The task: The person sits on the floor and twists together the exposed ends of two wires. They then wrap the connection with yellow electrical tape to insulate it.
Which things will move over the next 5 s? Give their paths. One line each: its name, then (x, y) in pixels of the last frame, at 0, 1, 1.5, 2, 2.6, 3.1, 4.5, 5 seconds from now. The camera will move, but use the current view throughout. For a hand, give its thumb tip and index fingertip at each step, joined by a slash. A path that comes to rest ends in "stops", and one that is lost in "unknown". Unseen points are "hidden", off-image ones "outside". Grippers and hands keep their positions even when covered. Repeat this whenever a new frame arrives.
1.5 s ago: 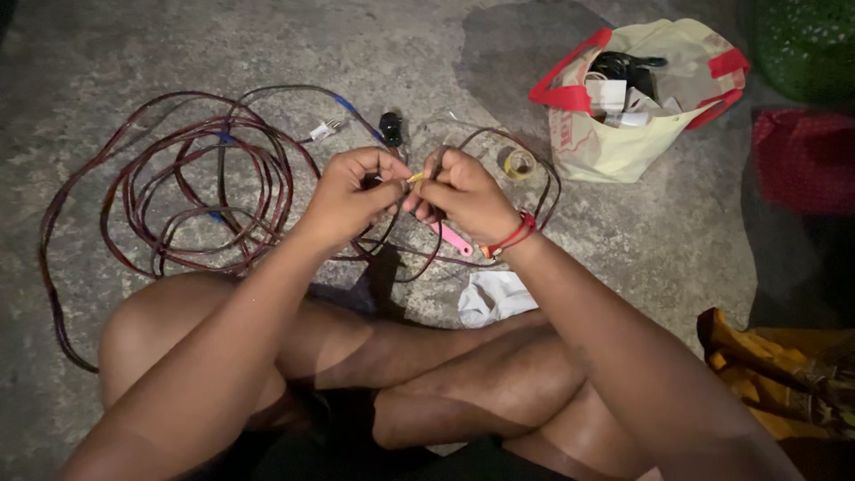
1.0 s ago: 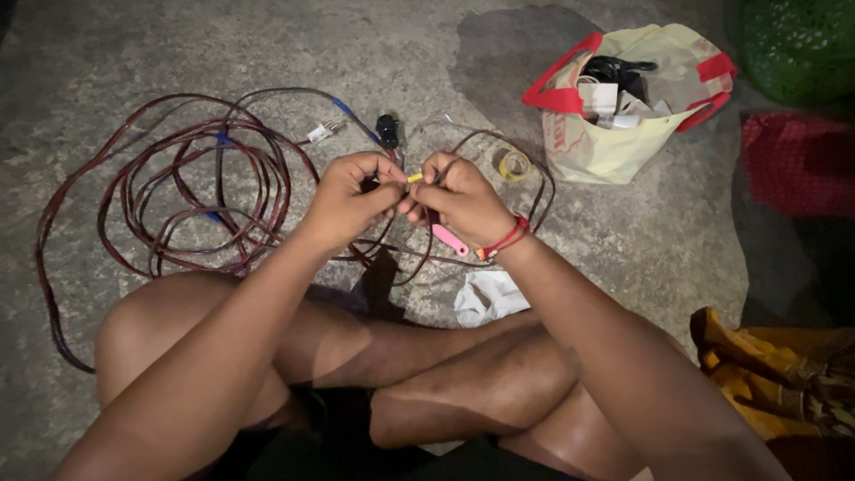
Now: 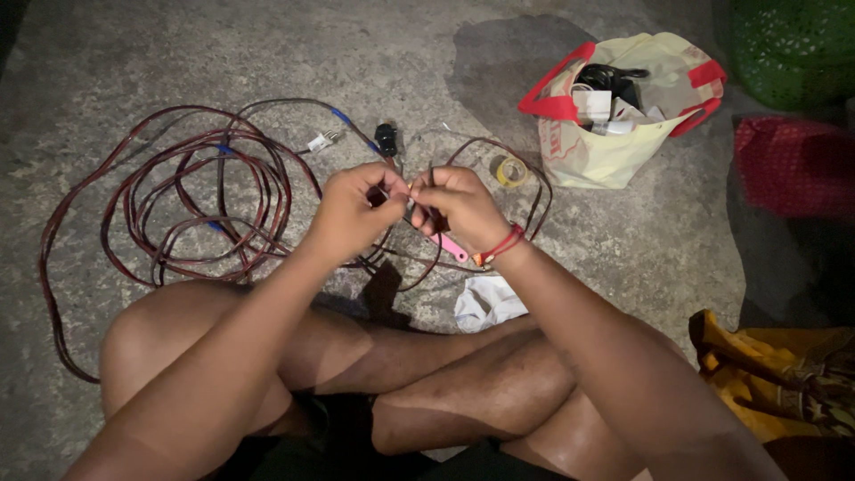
right hand: (419, 191)/(417, 198) (421, 211)/(420, 217) (416, 221)/(417, 215) (416, 207)/(420, 207) (423, 196)/(427, 188) (418, 210)/(410, 204) (420, 196)/(417, 217) (426, 205)/(422, 217)

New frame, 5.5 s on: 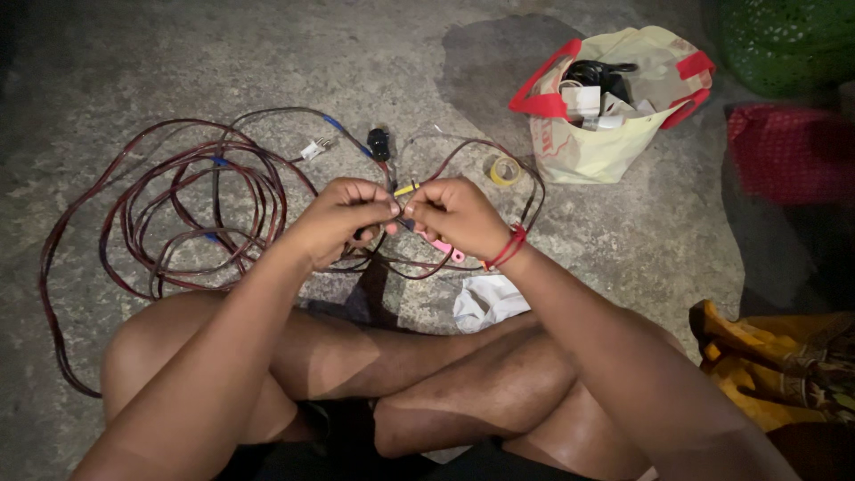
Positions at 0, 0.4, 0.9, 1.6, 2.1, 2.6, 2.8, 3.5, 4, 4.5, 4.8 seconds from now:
left hand: (391, 211)/(392, 218) (393, 230)/(393, 221) (391, 231)/(379, 237) (398, 217)/(400, 220) (390, 202)/(395, 206) (395, 222)/(392, 228) (398, 230)/(393, 230) (395, 226)/(387, 217) (393, 222)/(397, 236) (393, 224)/(400, 222) (392, 220)/(396, 225)

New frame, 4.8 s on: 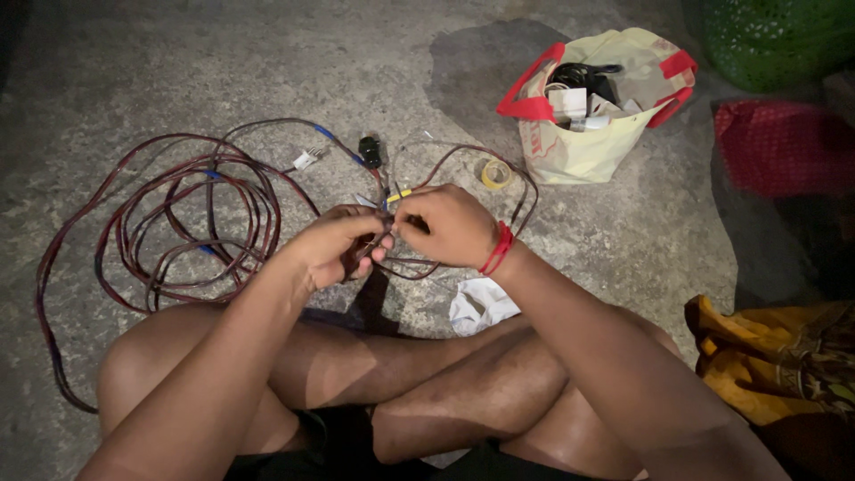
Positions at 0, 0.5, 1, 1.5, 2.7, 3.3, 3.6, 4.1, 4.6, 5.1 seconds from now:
left hand: (382, 225)/(387, 230) (387, 220)/(389, 224) (375, 209)/(388, 198) (384, 222)/(383, 229) (379, 230)/(376, 220) (373, 241)/(369, 226) (374, 230)/(379, 250) (379, 223)/(384, 224) (383, 215)/(385, 214) (387, 217)/(383, 215)

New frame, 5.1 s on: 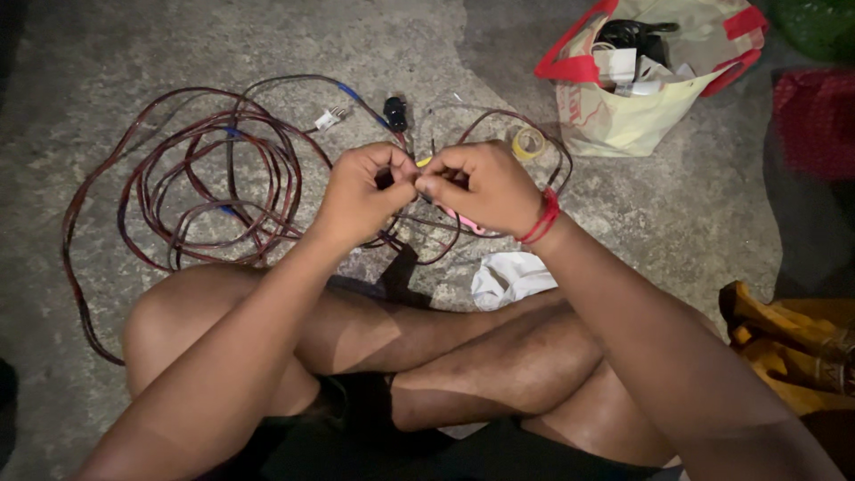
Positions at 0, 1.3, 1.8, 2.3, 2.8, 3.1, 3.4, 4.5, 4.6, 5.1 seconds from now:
left hand: (415, 184)/(411, 181) (414, 182)/(407, 192) (414, 206)/(409, 198) (415, 202)/(405, 185) (406, 190)/(408, 211) (404, 192)/(409, 202) (413, 196)/(416, 200) (409, 178)/(414, 191) (409, 181)/(408, 203) (410, 173)/(410, 197)

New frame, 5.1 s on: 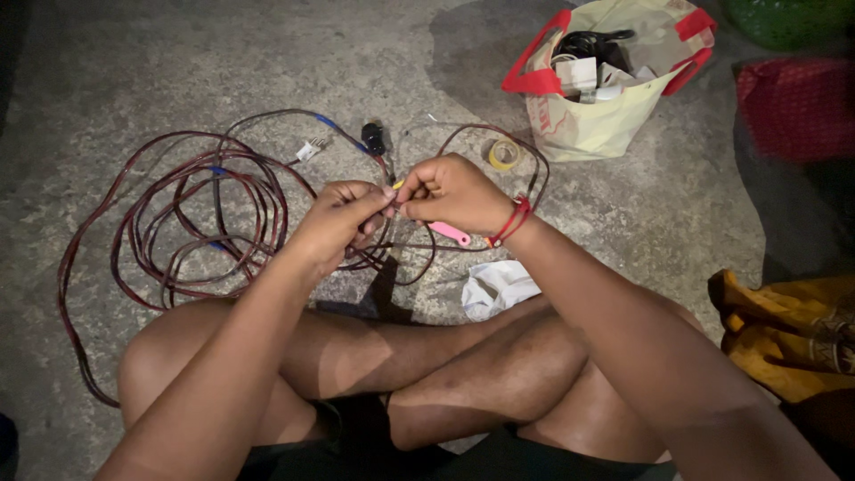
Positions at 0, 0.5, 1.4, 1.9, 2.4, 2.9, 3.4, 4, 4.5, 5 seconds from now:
left hand: (386, 191)/(389, 215) (397, 218)/(388, 208) (388, 200)/(400, 239) (387, 211)/(392, 227) (391, 215)/(389, 217) (387, 204)/(392, 204) (388, 209)/(394, 221) (395, 217)/(395, 227) (402, 219)/(394, 213) (410, 224)/(394, 216)
right hand: (409, 211)/(401, 203) (411, 209)/(408, 212) (406, 217)/(400, 213) (410, 216)/(403, 214) (414, 209)/(410, 213) (416, 209)/(410, 214) (413, 214)/(409, 217) (414, 216)/(410, 219) (415, 213)/(415, 221) (417, 204)/(424, 219)

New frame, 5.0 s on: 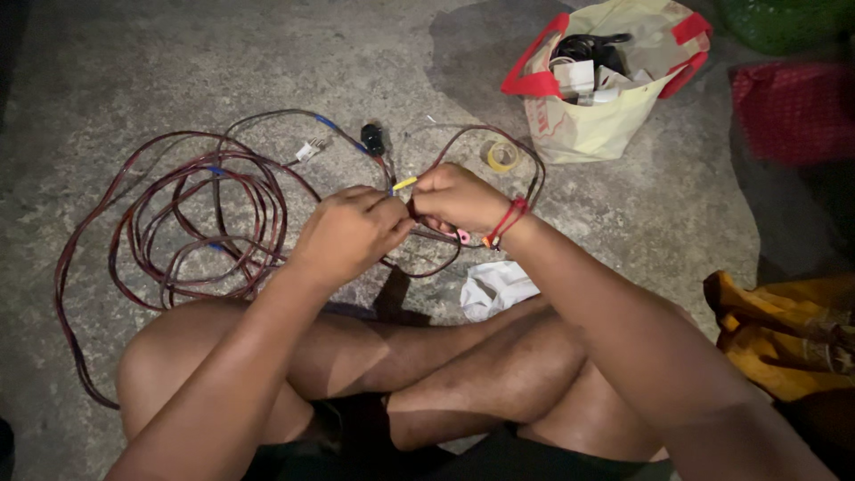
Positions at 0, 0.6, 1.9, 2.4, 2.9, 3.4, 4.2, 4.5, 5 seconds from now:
left hand: (410, 225)/(394, 216) (391, 216)/(397, 193) (386, 216)/(391, 230) (390, 211)/(392, 223) (390, 216)/(393, 225) (403, 230)/(392, 222) (401, 214)/(396, 198) (394, 214)/(386, 204) (390, 208)/(389, 213)
right hand: (416, 205)/(424, 220) (416, 212)/(411, 208) (416, 215)/(409, 209) (401, 226)/(410, 208) (403, 219)/(407, 214) (413, 215)/(421, 212) (418, 212)/(420, 215) (415, 213)/(417, 214) (415, 208)/(413, 206)

